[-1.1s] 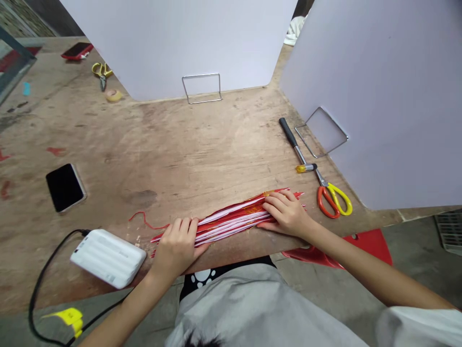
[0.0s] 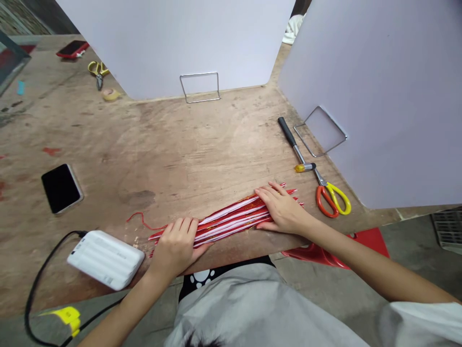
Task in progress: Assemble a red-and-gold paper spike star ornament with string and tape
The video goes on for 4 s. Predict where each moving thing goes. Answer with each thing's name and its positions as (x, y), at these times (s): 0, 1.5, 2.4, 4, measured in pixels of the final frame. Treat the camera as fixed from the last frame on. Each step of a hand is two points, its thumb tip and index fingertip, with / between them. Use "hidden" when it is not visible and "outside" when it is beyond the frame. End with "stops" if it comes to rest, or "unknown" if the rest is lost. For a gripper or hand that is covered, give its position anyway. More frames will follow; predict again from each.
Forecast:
red-and-gold folded paper bundle: (228, 220) (226, 216) (258, 185) (217, 214)
left hand: (208, 239)/(197, 223) (210, 232)/(196, 210) (251, 196)/(248, 196) (204, 200)/(219, 201)
right hand: (255, 228)/(255, 194) (253, 214)/(268, 207) (273, 199)/(289, 164) (213, 280)/(217, 232)

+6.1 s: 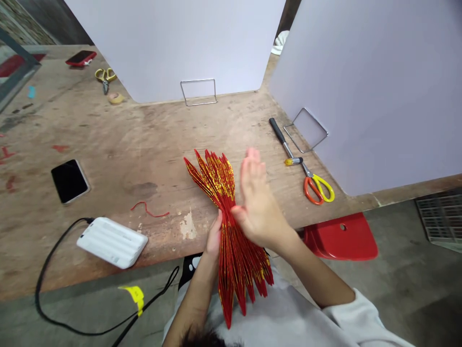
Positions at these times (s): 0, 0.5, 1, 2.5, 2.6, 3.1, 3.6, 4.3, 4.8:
red-and-gold folded paper bundle: hidden (221, 211) (225, 208) (228, 215) (228, 216) (238, 206) (223, 224) (211, 224) (216, 224)
right hand: (222, 209)/(240, 162) (278, 182)/(293, 136) (229, 197)/(230, 160) (222, 228)/(226, 215) (225, 228)/(229, 218) (244, 210)/(246, 210) (229, 227)/(229, 223) (152, 210)/(161, 210) (155, 200)/(156, 201)

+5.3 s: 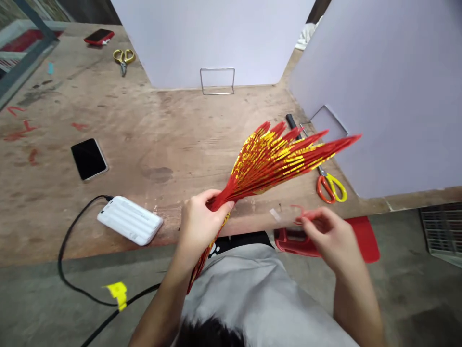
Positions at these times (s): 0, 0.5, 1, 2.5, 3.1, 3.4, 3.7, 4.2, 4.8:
red-and-gold folded paper bundle: (222, 198) (239, 194) (248, 202) (240, 204) (235, 207) (234, 207) (233, 209) (233, 209) (237, 203)
short red string: (299, 211) (256, 202) hidden hidden hidden hidden hidden (229, 205) hidden
left hand: (232, 202)/(229, 198) (247, 211)/(245, 202) (253, 217)/(250, 210) (235, 211)/(238, 207) (232, 211)/(233, 203) (234, 212)/(233, 200) (229, 206)/(231, 206) (220, 205)/(217, 209) (238, 211)/(240, 213)
right hand: (298, 218)/(303, 222) (247, 203)/(252, 204) (250, 210)/(250, 211) (243, 214)/(237, 213) (238, 211)/(238, 210) (236, 210)/(236, 208) (237, 211)/(238, 209) (237, 212)/(239, 210) (239, 210)/(238, 213)

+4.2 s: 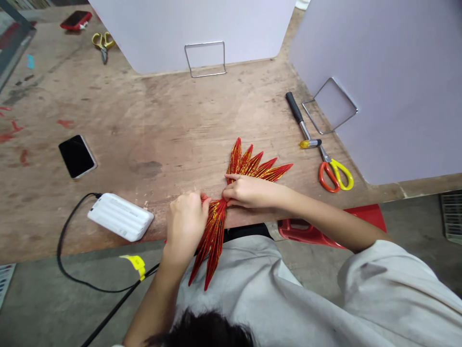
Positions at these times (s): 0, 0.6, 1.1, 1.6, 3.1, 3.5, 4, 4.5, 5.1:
red-and-gold folded paper bundle: (223, 203) (226, 197) (231, 195) (230, 194) (227, 193) (228, 194) (227, 192) stops
short red string: (215, 200) hidden hidden hidden (222, 192) (226, 191) (227, 191) (230, 192) (234, 191)
left hand: (208, 199)/(205, 204) (228, 205)/(230, 207) (229, 204)/(231, 207) (230, 204)/(232, 203) (220, 195)/(223, 196) (224, 192)/(223, 186) (230, 194)/(226, 179) (233, 194)/(232, 192) (231, 191)/(232, 191)
right hand: (227, 206)/(229, 204) (228, 204)/(228, 207) (237, 212)/(236, 213) (232, 209)/(231, 206) (226, 194)/(226, 197) (231, 192)/(224, 186) (229, 191)/(231, 184) (231, 192)/(234, 184) (241, 190)/(239, 186)

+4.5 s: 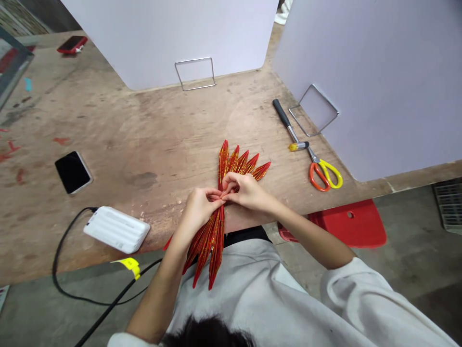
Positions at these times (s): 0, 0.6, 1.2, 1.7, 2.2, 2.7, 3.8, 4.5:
left hand: (226, 200)/(225, 198) (224, 196)/(225, 196) (223, 197)/(226, 196) (221, 197)/(222, 198) (218, 194)/(220, 194) stops
right hand: (224, 198)/(226, 190) (233, 196)/(231, 191) (228, 197)/(225, 200) (228, 193)/(224, 196) (229, 200)/(225, 191) (225, 199)/(221, 196) (229, 196)/(226, 193) (224, 198)/(223, 199)

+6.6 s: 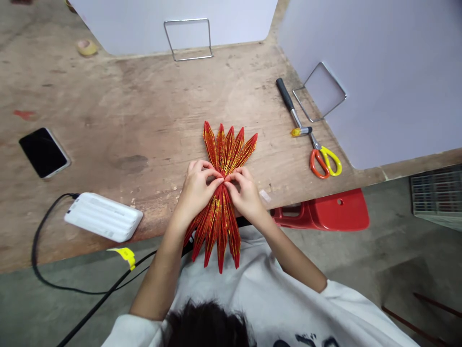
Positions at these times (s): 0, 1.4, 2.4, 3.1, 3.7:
red-and-gold folded paper bundle: (223, 178) (223, 178) (224, 180) (221, 187) (223, 179)
short red string: (224, 179) (223, 180) (225, 181) (221, 189) (223, 183)
left hand: (221, 178)/(222, 179) (220, 179)/(220, 181) (221, 179)/(219, 186) (216, 187)/(213, 196) (218, 184)/(220, 183)
right hand: (227, 182)/(225, 184) (227, 181)/(229, 184) (232, 183)/(228, 186) (228, 189)/(228, 196) (229, 184)/(224, 185)

